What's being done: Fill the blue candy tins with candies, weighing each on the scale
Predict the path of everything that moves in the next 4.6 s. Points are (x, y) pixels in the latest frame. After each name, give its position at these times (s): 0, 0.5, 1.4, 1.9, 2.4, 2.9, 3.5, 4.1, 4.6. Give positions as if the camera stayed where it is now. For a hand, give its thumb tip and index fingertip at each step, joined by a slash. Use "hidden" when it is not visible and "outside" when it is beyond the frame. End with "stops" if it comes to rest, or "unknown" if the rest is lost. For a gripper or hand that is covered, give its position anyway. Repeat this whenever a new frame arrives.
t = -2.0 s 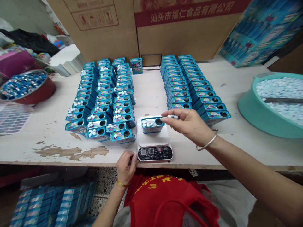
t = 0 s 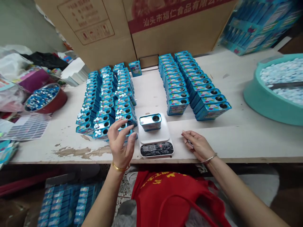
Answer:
blue candy tin: (151, 122) (151, 122) (151, 122) (181, 113) (176, 109) stops
blue candy tin: (135, 69) (135, 69) (135, 69) (135, 69) (134, 64) (135, 64) (152, 121) (152, 123) (152, 123)
handful of white candies: (189, 143) hidden hidden hidden hidden hidden hidden (192, 145) (161, 116)
left hand: (134, 133)/(134, 127) (121, 141)/(122, 137) (149, 130)/(146, 116) (182, 118)/(184, 109) (137, 67)/(136, 58) (136, 66)/(133, 63) (153, 125)/(154, 114) (131, 152)/(132, 151) (130, 152)/(131, 150)
right hand: (182, 132)/(184, 137) (171, 119)/(175, 124) (166, 113)/(163, 119) (188, 127)/(183, 133) unknown

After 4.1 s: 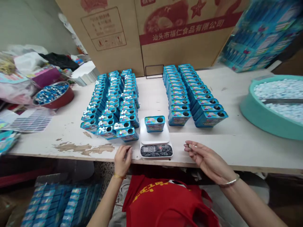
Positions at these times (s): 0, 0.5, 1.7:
handful of white candies: (192, 147) (164, 117) hidden
right hand: (190, 145)/(188, 142) (158, 119)/(157, 121) (169, 118)/(174, 120)

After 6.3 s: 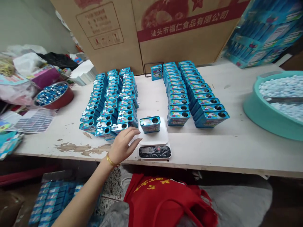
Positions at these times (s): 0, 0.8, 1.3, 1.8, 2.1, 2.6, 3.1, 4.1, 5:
blue candy tin: (150, 124) (150, 124) (150, 124) (150, 124) (149, 122) (151, 126) (152, 129) (153, 125) (148, 106)
handful of white candies: hidden (179, 117) (171, 134) (166, 140) (167, 142) (165, 136) (166, 137) (184, 174) (188, 155)
left hand: (140, 140)/(142, 135) (132, 152)/(133, 151) (137, 131)/(139, 124) (156, 133)/(151, 114) (153, 127)/(145, 116) (150, 132)/(156, 130) (148, 131)/(151, 126) (183, 168)/(185, 166) (150, 107)/(150, 101)

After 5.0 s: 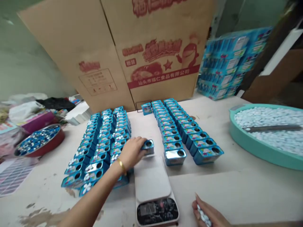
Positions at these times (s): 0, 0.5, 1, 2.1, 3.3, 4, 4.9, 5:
blue candy tin: (146, 147) (146, 107) (150, 110) stops
blue candy tin: (121, 180) (121, 180) (121, 180) (153, 173) (151, 172) stops
handful of white candies: (205, 216) (205, 217) (206, 219) outside hidden hidden hidden hidden
left hand: (148, 150)/(147, 143) (148, 109)/(148, 106) (136, 149)/(134, 146) (153, 176)/(149, 168) (133, 182)/(134, 176) (127, 188)/(129, 185) (136, 191)/(138, 184) (135, 191)/(137, 186)

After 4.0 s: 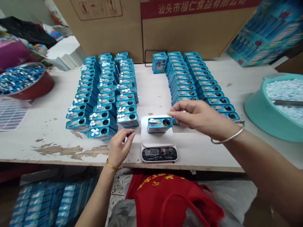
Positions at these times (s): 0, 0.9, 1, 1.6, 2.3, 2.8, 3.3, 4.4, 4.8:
blue candy tin: (160, 125) (160, 125) (160, 125) (160, 125) (160, 125) (160, 125) (160, 125) (158, 62) (160, 68)
handful of white candies: hidden hidden hidden hidden (200, 146) (195, 154) (192, 160) hidden hidden
left hand: (134, 136)/(135, 134) (145, 138)/(146, 133) (143, 139)/(144, 135) (138, 140)/(139, 137) (145, 144)/(146, 141) (160, 138)/(159, 139) (159, 134)/(155, 119) (161, 65)/(162, 59) (148, 89)/(146, 83)
right hand: (169, 114)/(173, 118) (173, 119)/(171, 122) (167, 118)/(164, 120) (162, 114)/(161, 118) (196, 140)/(194, 136) (190, 146)/(188, 144) (186, 149)/(183, 149) unknown

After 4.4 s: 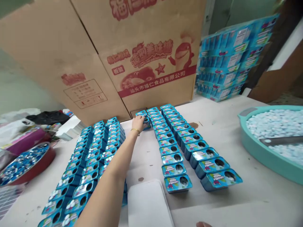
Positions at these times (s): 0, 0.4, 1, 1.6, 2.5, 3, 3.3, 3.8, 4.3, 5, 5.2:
blue candy tin: (114, 204) (114, 204) (119, 217) (149, 216) stops
handful of white candies: hidden hidden outside outside outside (153, 210) (157, 210) outside hidden hidden hidden
left hand: (146, 124)/(146, 119) (128, 166)/(127, 157) outside outside/(130, 226) outside outside outside outside stops

